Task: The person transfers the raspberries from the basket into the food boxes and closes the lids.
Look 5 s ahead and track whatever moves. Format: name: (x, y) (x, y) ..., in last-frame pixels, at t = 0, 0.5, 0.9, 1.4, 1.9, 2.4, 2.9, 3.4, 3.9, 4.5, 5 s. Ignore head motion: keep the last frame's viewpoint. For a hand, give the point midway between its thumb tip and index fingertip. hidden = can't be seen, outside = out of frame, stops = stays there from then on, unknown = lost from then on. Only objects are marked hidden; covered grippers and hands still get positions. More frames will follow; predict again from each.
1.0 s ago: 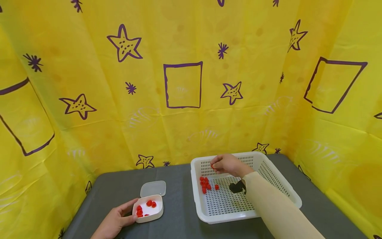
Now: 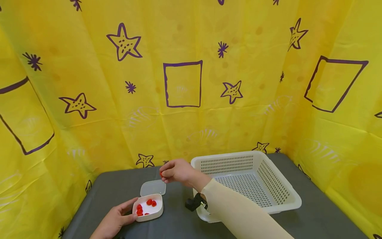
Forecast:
red raspberry: (161, 175) (152, 186) (153, 198) (156, 203) stops
red raspberry: (217, 186) (217, 186) (217, 186) (217, 186) (217, 186) (217, 186) (217, 186) (217, 186) (218, 183) (207, 165) (182, 169)
right hand: (157, 175) (148, 189) (147, 191) (165, 161) (216, 162) (216, 182) (215, 187) (215, 189) (216, 185) (205, 168) (179, 172)

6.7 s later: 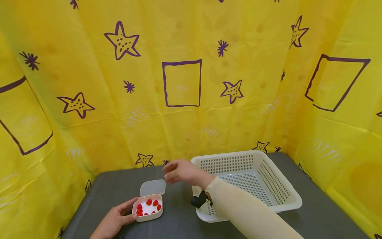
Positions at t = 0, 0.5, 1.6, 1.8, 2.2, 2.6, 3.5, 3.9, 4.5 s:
red raspberry: (209, 186) (209, 186) (209, 186) (209, 186) (210, 186) (211, 187) (209, 163) (196, 160) (164, 173)
right hand: (161, 176) (199, 154) (208, 186) (208, 187) (208, 190) (210, 192) (207, 165) (194, 161) (162, 174)

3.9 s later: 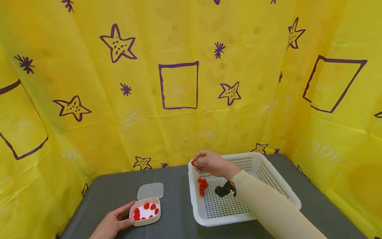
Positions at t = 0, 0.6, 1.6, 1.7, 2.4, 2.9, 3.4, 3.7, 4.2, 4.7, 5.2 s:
red raspberry: (193, 163) (162, 176) (143, 215) stops
red raspberry: (206, 185) (206, 185) (206, 185) (206, 185) (206, 185) (206, 185) (206, 185) (206, 185) (207, 187) (211, 185) (204, 165)
right hand: (192, 163) (159, 177) (147, 195) (150, 188) (198, 153) (204, 171) (205, 187) (205, 189) (206, 191) (209, 187) (201, 168)

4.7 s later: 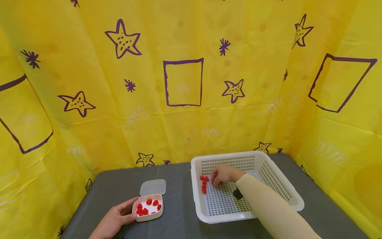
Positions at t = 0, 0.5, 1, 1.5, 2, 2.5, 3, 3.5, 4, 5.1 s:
red raspberry: (213, 183) (206, 163) (166, 165) (155, 190) (147, 212) hidden hidden hidden hidden hidden
red raspberry: (207, 179) (207, 179) (207, 179) (207, 179) (207, 179) (207, 179) (207, 179) (207, 179) (208, 182) (201, 158)
right hand: (212, 185) (204, 165) (163, 168) (152, 194) (150, 192) (178, 152) (206, 164) (206, 181) (208, 186) (199, 160)

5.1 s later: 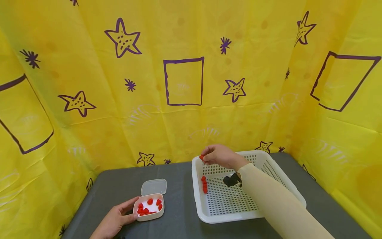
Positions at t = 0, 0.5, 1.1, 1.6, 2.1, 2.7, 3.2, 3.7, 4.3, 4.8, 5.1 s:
red raspberry: (202, 157) (156, 173) (154, 209) stops
red raspberry: (204, 178) (204, 178) (204, 178) (204, 178) (204, 178) (204, 178) (206, 179) (210, 181) (199, 158) (162, 167) (155, 172)
right hand: (199, 159) (154, 177) (149, 187) (164, 168) (200, 155) (203, 178) (205, 183) (210, 183) (195, 159) (157, 167) (151, 173)

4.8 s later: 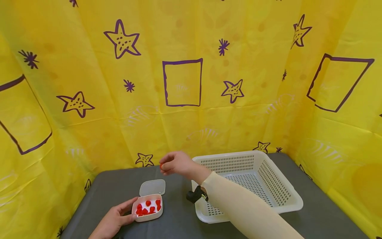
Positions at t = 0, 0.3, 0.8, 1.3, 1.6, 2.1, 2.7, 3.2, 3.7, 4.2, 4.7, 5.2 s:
red raspberry: (161, 167) (154, 172) hidden hidden hidden hidden hidden hidden hidden hidden hidden hidden
red raspberry: (205, 184) (205, 184) (205, 184) (205, 184) (205, 184) (205, 184) (207, 185) (211, 181) (200, 157) (159, 179) (149, 192) (151, 205)
right hand: (156, 168) (150, 173) (162, 163) (199, 152) (203, 173) (205, 188) (205, 190) (210, 185) (196, 159) (154, 184) (147, 187) (170, 162)

